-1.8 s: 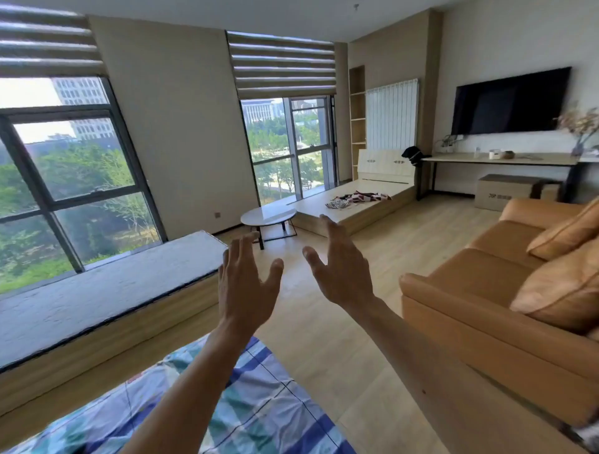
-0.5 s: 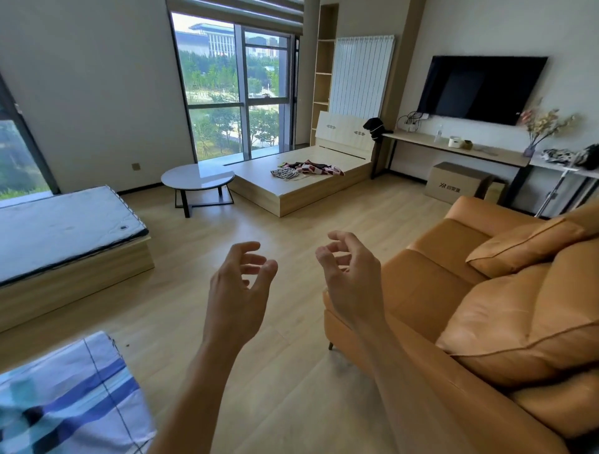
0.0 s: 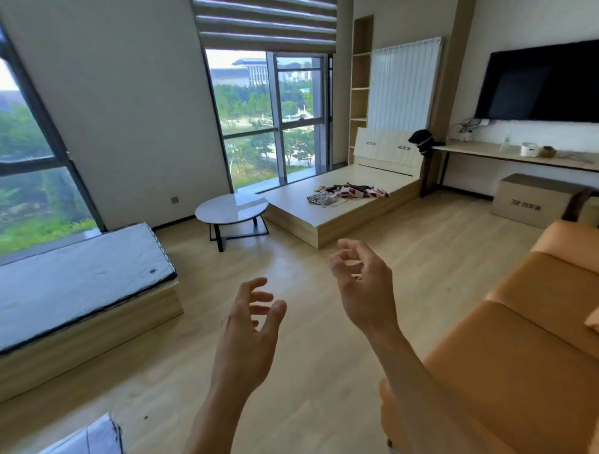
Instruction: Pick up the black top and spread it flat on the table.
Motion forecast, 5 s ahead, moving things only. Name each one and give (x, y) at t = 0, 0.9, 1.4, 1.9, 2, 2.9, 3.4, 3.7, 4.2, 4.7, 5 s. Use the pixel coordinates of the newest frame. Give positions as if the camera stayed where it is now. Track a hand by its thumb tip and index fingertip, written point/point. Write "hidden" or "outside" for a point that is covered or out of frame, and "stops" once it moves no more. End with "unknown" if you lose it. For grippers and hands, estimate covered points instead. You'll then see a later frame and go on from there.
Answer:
left hand: (281, 298)/(270, 278) (287, 168)/(284, 162) (327, 143)/(325, 140) (346, 135)/(345, 134) (351, 132)/(350, 131) (396, 122)/(395, 121) (413, 117)/(413, 116) (422, 118)/(421, 117) (427, 118)/(426, 118) (427, 122)/(425, 123) (425, 124)/(423, 125)
right hand: (334, 255)/(337, 242) (306, 162)/(309, 159) (338, 140)/(341, 140) (359, 137)/(362, 136) (363, 134)/(366, 133) (401, 122)/(404, 121) (418, 116)/(420, 116) (426, 117)/(428, 116) (428, 118)/(430, 118) (429, 129)/(431, 128) (427, 137)/(427, 134)

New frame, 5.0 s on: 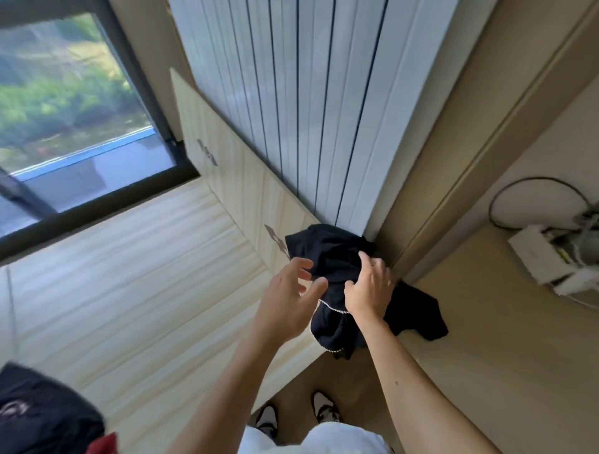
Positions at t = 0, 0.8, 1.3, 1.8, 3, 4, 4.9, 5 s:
black top with white-trimmed collar: (342, 276) (327, 277) (57, 296) outside outside outside outside outside
left hand: (322, 274)/(313, 262) (316, 310)/(286, 271) outside outside outside outside unknown
right hand: (348, 284)/(360, 254) (291, 225)/(282, 228) outside outside outside outside outside outside

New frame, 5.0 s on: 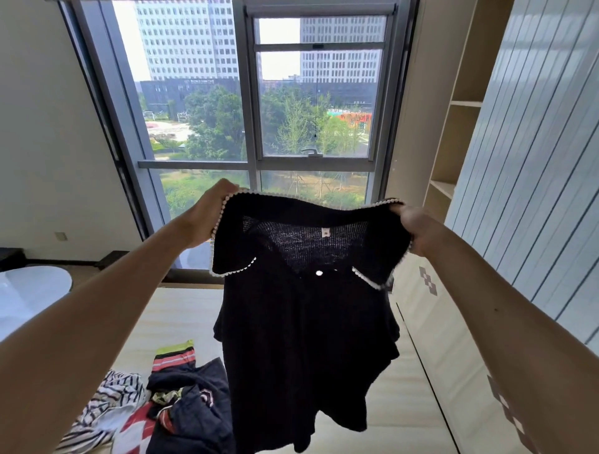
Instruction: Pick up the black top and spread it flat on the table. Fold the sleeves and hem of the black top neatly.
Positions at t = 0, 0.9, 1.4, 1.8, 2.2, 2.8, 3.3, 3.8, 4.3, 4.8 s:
black top with white-trimmed collar: (307, 318) (299, 320) (305, 367) (325, 392) (313, 416) (319, 432) (319, 432) (321, 429) (322, 439) (321, 440)
left hand: (240, 185)/(249, 216) (248, 230)/(249, 237) (274, 301)/(270, 309) (282, 329)/(282, 332) (292, 353)/(293, 346) (312, 448)/(299, 419) outside/(324, 446) outside/(322, 441) outside outside
right hand: (385, 210)/(378, 217) (385, 249)/(372, 228) (396, 306)/(390, 301) (365, 330)/(369, 325) (347, 354)/(356, 347) (343, 437)/(354, 417) (366, 423)/(372, 404) (391, 412)/(396, 406) outside outside

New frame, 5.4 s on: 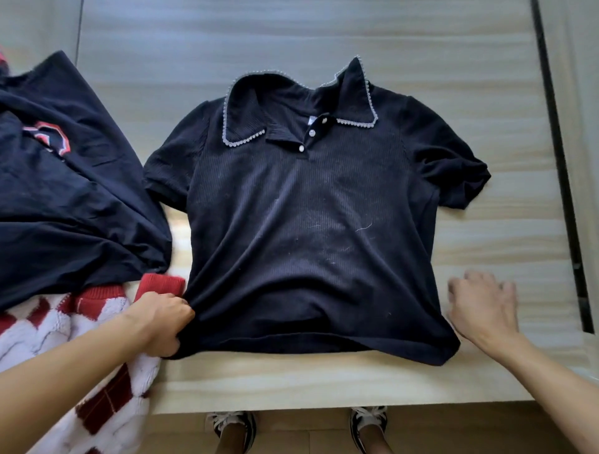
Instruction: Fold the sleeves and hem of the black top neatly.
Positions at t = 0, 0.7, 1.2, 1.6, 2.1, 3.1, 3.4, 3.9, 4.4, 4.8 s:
black top with white-trimmed collar: (314, 225) (326, 214) (333, 204) (318, 208) (321, 209) (323, 221) (321, 218) (319, 221) (319, 221) (312, 220)
left hand: (176, 331)/(179, 323) (372, 249)/(366, 215) (413, 200)/(421, 154) (423, 211)/(417, 151) (429, 188)/(426, 146) (346, 145)/(335, 137) (376, 128)/(388, 111) (384, 155)/(395, 130) (226, 151)/(213, 115) (184, 156)/(177, 167)
right hand: (458, 299)/(454, 299) (441, 176)/(463, 164) (501, 114)/(498, 114) (443, 162)/(454, 164) (462, 148)/(484, 152) (376, 189)/(388, 163) (392, 180)/(406, 179) (395, 176)/(406, 150) (278, 159)/(277, 128) (218, 157)/(213, 126)

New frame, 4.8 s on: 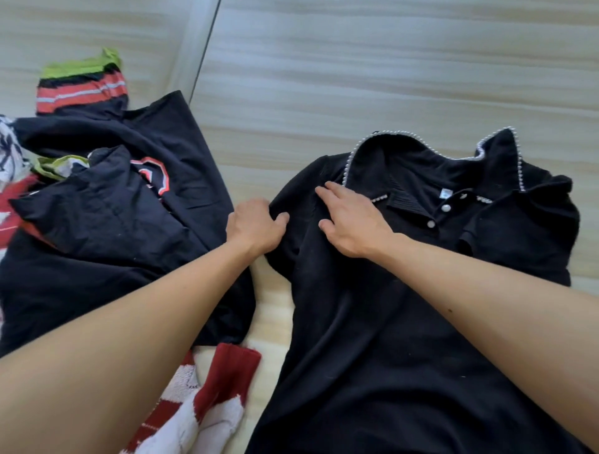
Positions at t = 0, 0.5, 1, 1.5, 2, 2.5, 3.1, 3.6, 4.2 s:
black top with white-trimmed collar: (421, 309) (428, 312) (440, 319) (433, 312) (436, 292) (458, 278) (447, 305) (467, 331) (445, 331)
left hand: (285, 211)/(275, 221) (317, 206)/(323, 182) (328, 259)/(348, 240) (387, 246)/(383, 211) (400, 145)/(387, 138) (412, 97)/(408, 99) (397, 162)/(395, 154) (349, 317)/(369, 301) (395, 396)/(387, 347)
right hand: (323, 218)/(321, 182) (335, 193)/(332, 181) (376, 256)/(387, 238) (472, 229)/(470, 207) (484, 175)/(526, 145) (543, 148)/(546, 131) (553, 196)/(539, 171) (576, 399)/(597, 367) (514, 406)/(520, 357)

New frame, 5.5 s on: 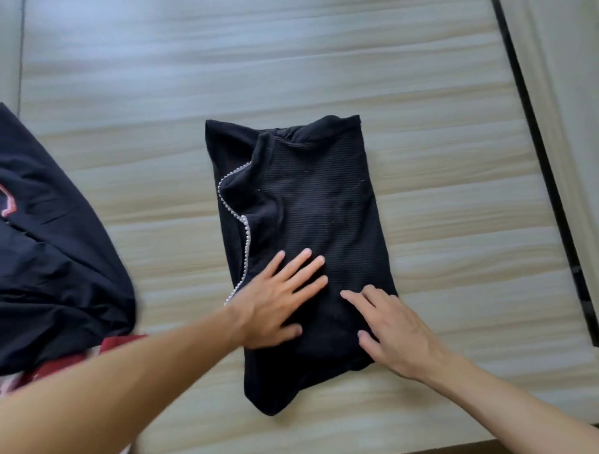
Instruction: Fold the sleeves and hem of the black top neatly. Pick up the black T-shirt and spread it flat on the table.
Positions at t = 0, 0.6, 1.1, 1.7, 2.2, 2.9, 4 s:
black top with white-trimmed collar: (304, 253) (305, 240) (295, 221) (292, 211) (298, 208) (466, 239) (361, 254)
left hand: (301, 337)/(324, 275) (268, 341)/(292, 338) (227, 177)/(246, 168) (298, 236)/(292, 176) (265, 226)/(218, 196) (426, 187)/(444, 142) (106, 295)/(76, 246)
right hand: (361, 340)/(343, 298) (393, 315)/(369, 322) (364, 178)/(350, 152) (301, 217)/(307, 172) (340, 195)/(383, 170) (482, 294)/(524, 294) (163, 242)/(189, 166)

